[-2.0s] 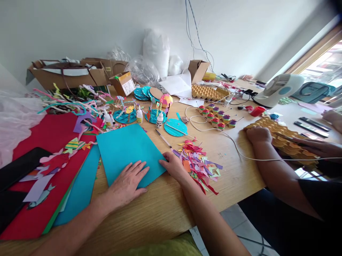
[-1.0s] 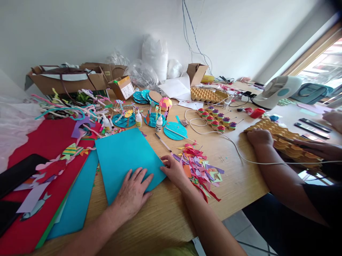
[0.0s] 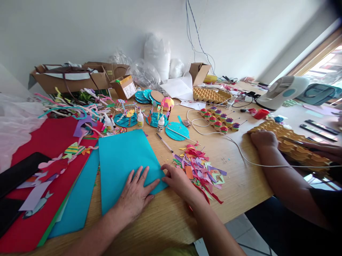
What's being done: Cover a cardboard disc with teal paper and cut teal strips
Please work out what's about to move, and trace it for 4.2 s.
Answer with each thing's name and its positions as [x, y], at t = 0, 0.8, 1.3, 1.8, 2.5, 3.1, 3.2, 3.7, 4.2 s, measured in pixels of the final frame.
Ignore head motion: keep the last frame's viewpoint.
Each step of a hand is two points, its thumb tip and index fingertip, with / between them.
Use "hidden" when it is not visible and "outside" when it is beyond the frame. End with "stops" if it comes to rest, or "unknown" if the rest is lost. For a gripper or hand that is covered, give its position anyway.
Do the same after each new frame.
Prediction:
teal paper sheet with a disc glued to it: [129, 166] [126, 168] [123, 169] [123, 170] [122, 170] [120, 171] [122, 171] [120, 175] [120, 175]
left hand: [150, 193]/[159, 180] [146, 216]/[155, 192] [138, 229]/[151, 198] [131, 234]/[145, 204] [134, 196]/[139, 178] [129, 191]/[134, 175] [128, 190]/[135, 175] [122, 194]/[129, 180] [123, 210]/[134, 193]
right hand: [164, 178]/[159, 171] [149, 193]/[147, 173] [149, 199]/[146, 174] [148, 196]/[146, 173] [139, 206]/[137, 179] [134, 194]/[134, 169] [131, 190]/[133, 166] unknown

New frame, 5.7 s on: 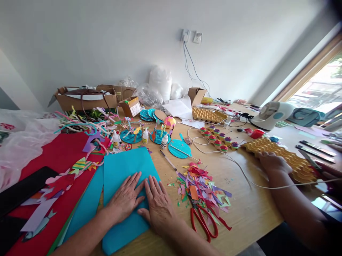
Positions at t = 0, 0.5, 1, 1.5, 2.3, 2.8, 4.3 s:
left hand: [143, 195]/[148, 180] [140, 195]/[146, 180] [137, 199]/[141, 182] [126, 200]/[131, 184] [118, 195]/[126, 181] [134, 200]/[138, 183] [123, 209]/[131, 189]
right hand: [139, 213]/[144, 183] [136, 213]/[142, 184] [135, 214]/[140, 187] [131, 208]/[138, 182] [116, 223]/[117, 194] [136, 203]/[137, 181] [124, 220]/[125, 190]

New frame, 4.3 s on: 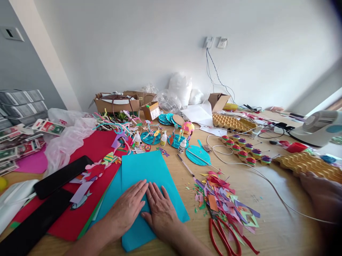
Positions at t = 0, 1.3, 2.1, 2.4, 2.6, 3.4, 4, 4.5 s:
left hand: [143, 203]/[150, 186] [157, 200]/[159, 182] [162, 201]/[166, 184] [160, 215]/[167, 193] [161, 224]/[166, 198] [150, 223]/[156, 201] [152, 202]/[160, 191] [152, 213]/[163, 197]
right hand: [143, 213]/[145, 186] [154, 212]/[157, 186] [160, 227]/[163, 195] [162, 230]/[167, 198] [161, 228]/[166, 195] [153, 215]/[154, 188] [135, 221]/[132, 199] [142, 232]/[135, 225]

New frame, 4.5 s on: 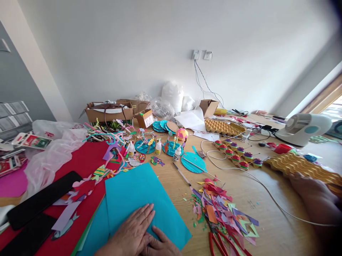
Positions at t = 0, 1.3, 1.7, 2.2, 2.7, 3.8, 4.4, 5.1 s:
teal paper sheet with a disc glued to it: [141, 213] [144, 213] [146, 213] [146, 213] [146, 213] [141, 215] [142, 218] [142, 223]
left hand: [148, 233]/[159, 212] outside/[154, 217] outside/[154, 215] [144, 238]/[151, 208] [155, 228]/[158, 208] [150, 234]/[155, 209] [142, 249]/[151, 219] [109, 222]/[114, 209]
right hand: outside/[130, 250] [153, 232]/[153, 203] [152, 231]/[153, 202] [151, 233]/[154, 202] outside/[133, 230] [161, 227]/[161, 201] [174, 206]/[171, 194] [193, 217]/[187, 203]

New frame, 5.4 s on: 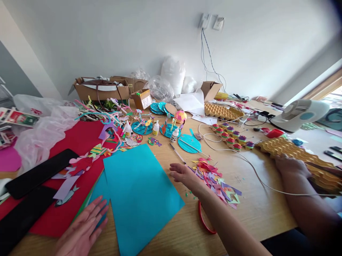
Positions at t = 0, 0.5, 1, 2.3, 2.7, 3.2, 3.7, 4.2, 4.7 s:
teal paper sheet with a disc glued to it: [139, 193] [140, 191] [142, 189] [144, 191] [140, 190] [139, 192] [136, 194] [139, 194] [173, 166]
left hand: [91, 211]/[97, 198] [99, 207]/[103, 196] [98, 203]/[102, 193] [123, 182]/[120, 186] [122, 177]/[123, 174] [121, 187]/[125, 179] [126, 184]/[130, 180] [126, 186]/[124, 177] [137, 171]/[146, 162]
right hand: [170, 173]/[168, 165] [158, 161]/[159, 160] [157, 158]/[157, 160] [160, 165]/[158, 164] [161, 191]/[156, 187] [161, 208]/[157, 188] [159, 207]/[158, 188] [161, 234]/[158, 200] [189, 187]/[185, 178]

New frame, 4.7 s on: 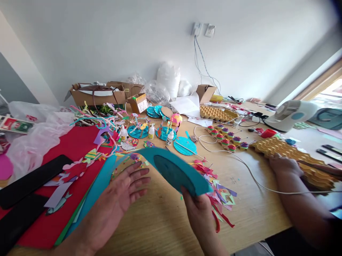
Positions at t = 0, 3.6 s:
teal paper sheet with a disc glued to it: [166, 169] [107, 167]
left hand: [127, 174]/[137, 166] [92, 165]/[94, 159]
right hand: [182, 190]/[178, 181] [204, 220]/[197, 214]

